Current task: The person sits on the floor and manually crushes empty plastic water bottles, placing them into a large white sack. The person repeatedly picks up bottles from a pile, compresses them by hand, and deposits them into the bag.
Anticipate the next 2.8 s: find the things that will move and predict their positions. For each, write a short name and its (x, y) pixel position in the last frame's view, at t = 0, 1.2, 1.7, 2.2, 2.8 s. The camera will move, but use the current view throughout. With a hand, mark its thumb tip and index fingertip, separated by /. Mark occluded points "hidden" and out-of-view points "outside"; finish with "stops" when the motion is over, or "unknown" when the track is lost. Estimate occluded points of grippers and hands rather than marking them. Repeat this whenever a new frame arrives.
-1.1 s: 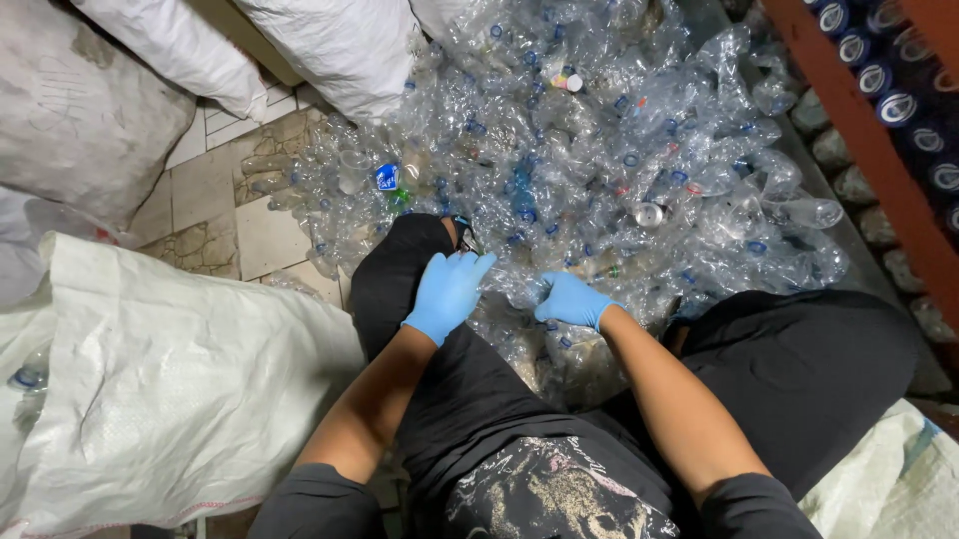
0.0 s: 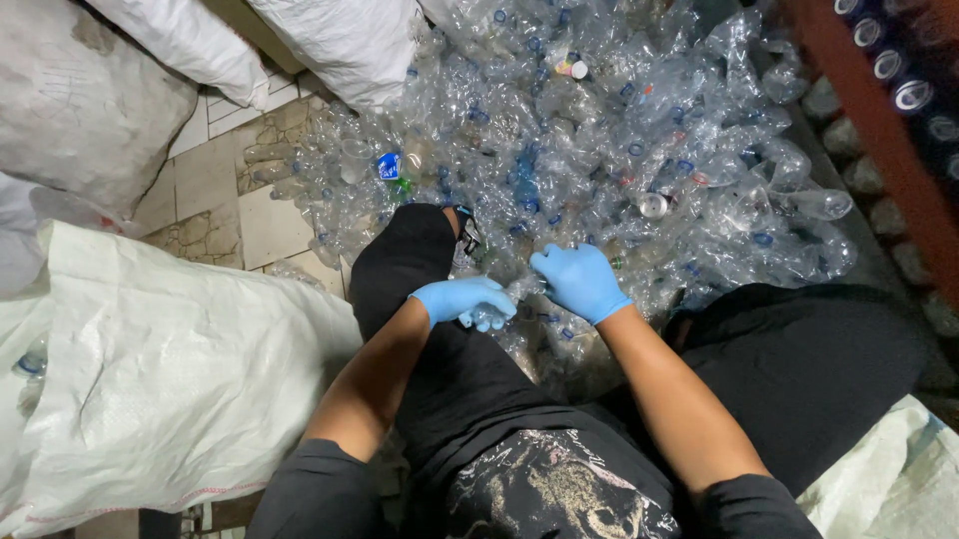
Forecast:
left hand: (511, 311)/(506, 315) (528, 246)/(543, 256) (494, 284)/(491, 271) (520, 317)/(507, 320) (534, 318)/(524, 306)
right hand: (547, 282)/(542, 263) (529, 329)/(521, 339) (526, 302)/(535, 295) (530, 285)/(543, 271) (551, 278)/(546, 270)

